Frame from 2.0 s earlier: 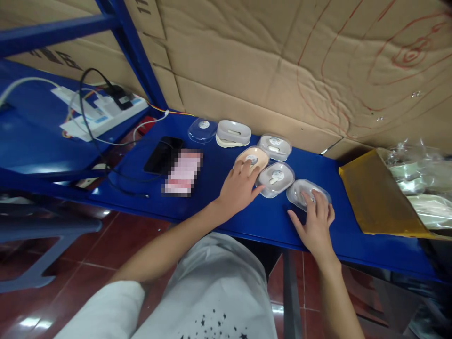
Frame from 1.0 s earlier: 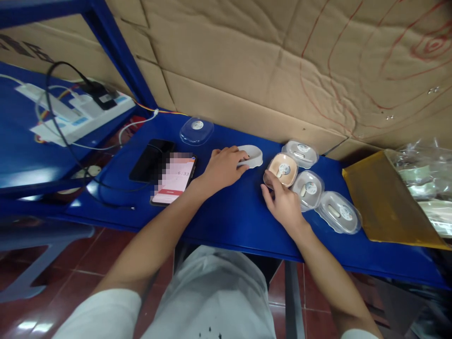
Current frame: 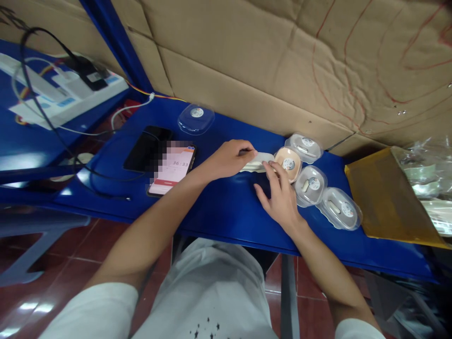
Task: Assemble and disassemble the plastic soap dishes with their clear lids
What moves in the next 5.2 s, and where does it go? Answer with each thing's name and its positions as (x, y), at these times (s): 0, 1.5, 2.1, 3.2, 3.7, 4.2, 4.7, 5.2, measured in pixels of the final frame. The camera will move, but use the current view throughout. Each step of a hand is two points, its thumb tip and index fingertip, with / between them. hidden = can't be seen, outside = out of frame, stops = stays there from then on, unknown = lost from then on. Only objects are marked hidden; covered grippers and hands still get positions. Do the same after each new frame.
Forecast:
clear lid with sticker: (196, 119) (201, 115) (230, 129) (223, 131) (223, 131) (226, 130) (237, 149) (242, 172)
gray slotted soap tray: (258, 159) (237, 144) (237, 144) (252, 148) (243, 172) (241, 176) stops
cream soap dish base: (254, 168) (243, 175) (243, 175) (243, 175) (244, 186) (240, 192) (240, 192) hidden
left hand: (255, 153)/(255, 159) (215, 131)/(205, 110) (229, 137)/(227, 123) (246, 155)/(247, 153) (238, 189)/(242, 184) (228, 142)/(225, 119) (241, 161)/(238, 146) (235, 188)/(242, 169)
right hand: (259, 185)/(262, 160) (249, 193)/(246, 191) (250, 194)/(247, 192) (256, 190)/(251, 176) (257, 188)/(249, 179) (254, 191)/(247, 179) (254, 191)/(248, 182) (256, 189)/(250, 173)

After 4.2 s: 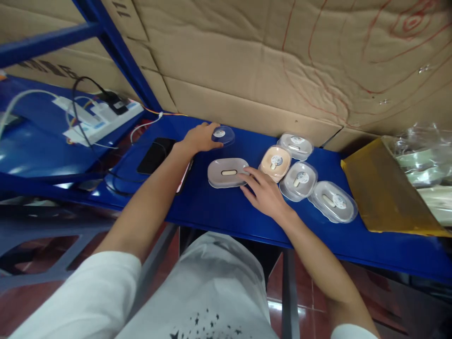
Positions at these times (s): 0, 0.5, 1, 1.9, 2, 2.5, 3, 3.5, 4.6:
clear lid with sticker: (220, 136) (228, 151) (230, 169) (231, 172) (232, 172) (232, 170) (237, 156) (235, 138) (225, 131)
gray slotted soap tray: (228, 172) (228, 172) (230, 174) (231, 175) (231, 175) (231, 173) (236, 159) (234, 138) (202, 132)
clear lid with sticker: (275, 162) (275, 162) (275, 162) (275, 162) (275, 162) (275, 162) (275, 162) (264, 164) (259, 145)
peach slotted soap tray: (274, 165) (274, 165) (274, 165) (274, 165) (274, 165) (274, 165) (274, 165) (263, 167) (242, 143)
left hand: (222, 146)/(219, 127) (232, 161)/(229, 149) (226, 185)/(231, 168) (231, 190)/(238, 167) (231, 190)/(238, 167) (233, 187)/(237, 166) (235, 169)/(239, 151) (237, 155)/(243, 136) (232, 141)/(233, 134)
right hand: (243, 187)/(236, 176) (243, 187)/(238, 180) (245, 185)/(239, 170) (246, 185)/(239, 176) (246, 185)/(238, 177) (245, 184)/(240, 175) (250, 181)/(245, 170) (251, 181)/(260, 173) (267, 159)/(263, 151)

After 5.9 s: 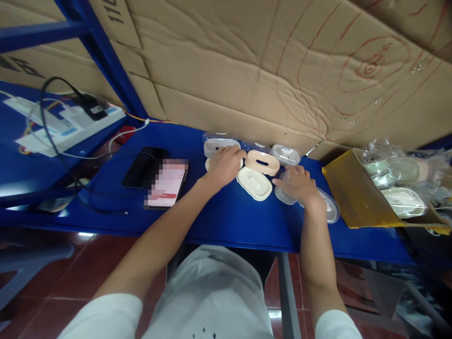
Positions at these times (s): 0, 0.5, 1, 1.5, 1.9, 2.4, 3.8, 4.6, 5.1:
cream soap dish base: (254, 184) (247, 178) (245, 179) (242, 177) stops
clear lid with sticker: (288, 186) (298, 165) (300, 167) (302, 169) stops
gray slotted soap tray: (286, 191) (286, 191) (276, 179) (282, 160) (285, 159) (285, 159) (285, 159) (279, 164) (275, 168)
clear lid with sticker: (327, 206) (327, 206) (327, 206) (327, 206) (316, 203) (278, 188) (273, 183) (273, 183) hidden
gray slotted soap tray: (327, 209) (327, 209) (327, 209) (327, 209) (327, 209) (327, 209) (316, 189) (328, 185) (328, 185)
left hand: (238, 160)/(245, 160) (263, 194)/(265, 191) (261, 190)/(259, 190) (262, 198)/(265, 191) (262, 196)/(266, 191) (269, 195)/(277, 188) (268, 201)/(274, 197) stops
right hand: (274, 179)/(284, 168) (293, 172)/(290, 162) (270, 181)/(272, 175) (291, 156)/(289, 151) (310, 200)/(326, 191) (270, 196)/(280, 178) (322, 175)/(313, 171) (289, 165)/(284, 148) (298, 147)/(293, 144)

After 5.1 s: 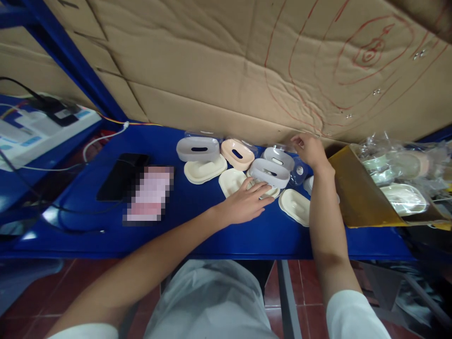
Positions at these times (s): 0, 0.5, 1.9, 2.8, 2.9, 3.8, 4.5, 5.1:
cream soap dish base: (234, 184) (234, 184) (231, 184) (235, 195) (236, 195) (242, 211) (228, 203) (229, 207)
gray slotted soap tray: (270, 172) (270, 172) (270, 172) (275, 170) (277, 167) (286, 161) stops
cream soap dish base: (266, 187) (266, 187) (266, 187) (266, 187) (266, 187) (266, 187) (262, 177) (261, 180)
clear lid with sticker: (281, 151) (275, 142) stops
gray slotted soap tray: (279, 159) (277, 157) hidden (309, 161) stops
left hand: (263, 207)/(272, 200) (264, 208)/(272, 201) (259, 196)/(259, 190) (214, 208)/(221, 193) (221, 211)/(229, 200) (225, 222)/(227, 216) (221, 217)/(227, 217) (221, 220)/(226, 203)
right hand: (293, 146)/(288, 142) (284, 167)/(275, 157) unknown

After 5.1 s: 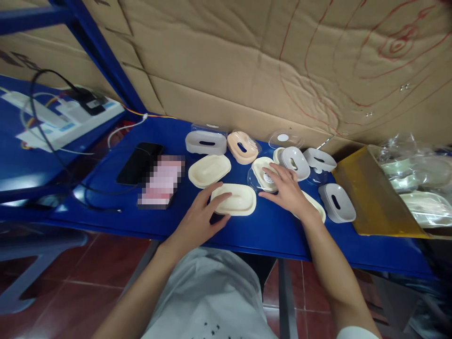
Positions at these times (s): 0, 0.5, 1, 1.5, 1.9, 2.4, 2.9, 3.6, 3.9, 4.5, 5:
cream soap dish base: (209, 170) (209, 170) (209, 170) (209, 170) (209, 170) (209, 170) (209, 170) (209, 170) (209, 170) (208, 171) (214, 195)
peach slotted soap tray: (242, 147) (242, 147) (242, 147) (242, 147) (245, 155) (235, 204) (237, 208) (237, 206) (235, 206) (244, 182) (254, 177)
cream soap dish base: (234, 200) (234, 201) (236, 201) (237, 203) (237, 202) (236, 219) hidden hidden hidden hidden hidden
clear lid with sticker: (258, 181) (268, 180) (278, 179) (286, 182) (286, 182) (286, 182) (285, 181) (238, 204) (237, 204) (246, 179) (255, 175)
left hand: (225, 212)/(231, 196) (228, 215)/(233, 203) (228, 214)/(232, 209) (229, 216)/(235, 206) (225, 216)/(231, 196) (224, 219)/(231, 201) (224, 221)/(231, 199) (227, 221)/(225, 187) (227, 220)/(226, 186) (210, 194)/(211, 181) (200, 212)/(208, 207)
right hand: (260, 191)/(263, 170) (269, 176)/(274, 165) (262, 182)/(263, 179) (243, 163)/(238, 154) (251, 167)/(251, 163) (248, 226)/(239, 214) (275, 188)/(278, 168) (243, 222)/(234, 203) (242, 221)/(232, 202) (253, 196)/(250, 188) (260, 194)/(251, 184)

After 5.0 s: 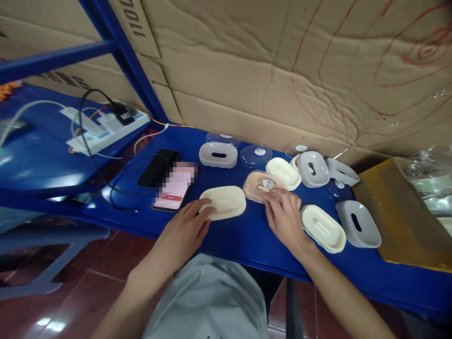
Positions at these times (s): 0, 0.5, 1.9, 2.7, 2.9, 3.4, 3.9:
clear lid with sticker: (222, 138) (222, 138) (223, 147) (227, 211) (227, 212) (221, 162) (221, 156)
gray slotted soap tray: (218, 154) (222, 158) (220, 214) (226, 215) (227, 215) (221, 166) (220, 160)
peach slotted soap tray: (263, 187) (267, 195) (267, 195) (267, 195) (267, 195) (263, 196) (229, 195)
cream soap dish base: (284, 173) (284, 173) (284, 173) (284, 173) (284, 173) (284, 173) (279, 187)
clear lid with sticker: (264, 186) (268, 192) (268, 192) (268, 192) (268, 192) (264, 194) (229, 192)
left hand: (208, 219)/(216, 214) (217, 169)/(221, 164) (230, 161)/(231, 139) (230, 230)/(235, 200) (229, 229)/(234, 202) (229, 182)/(238, 164) (232, 208)/(236, 196)
right hand: (269, 205)/(260, 194) (255, 217)/(246, 210) (246, 226)/(240, 220) (247, 224)/(236, 214) (247, 224)/(234, 215) (269, 207)/(266, 191) (274, 202)/(270, 193)

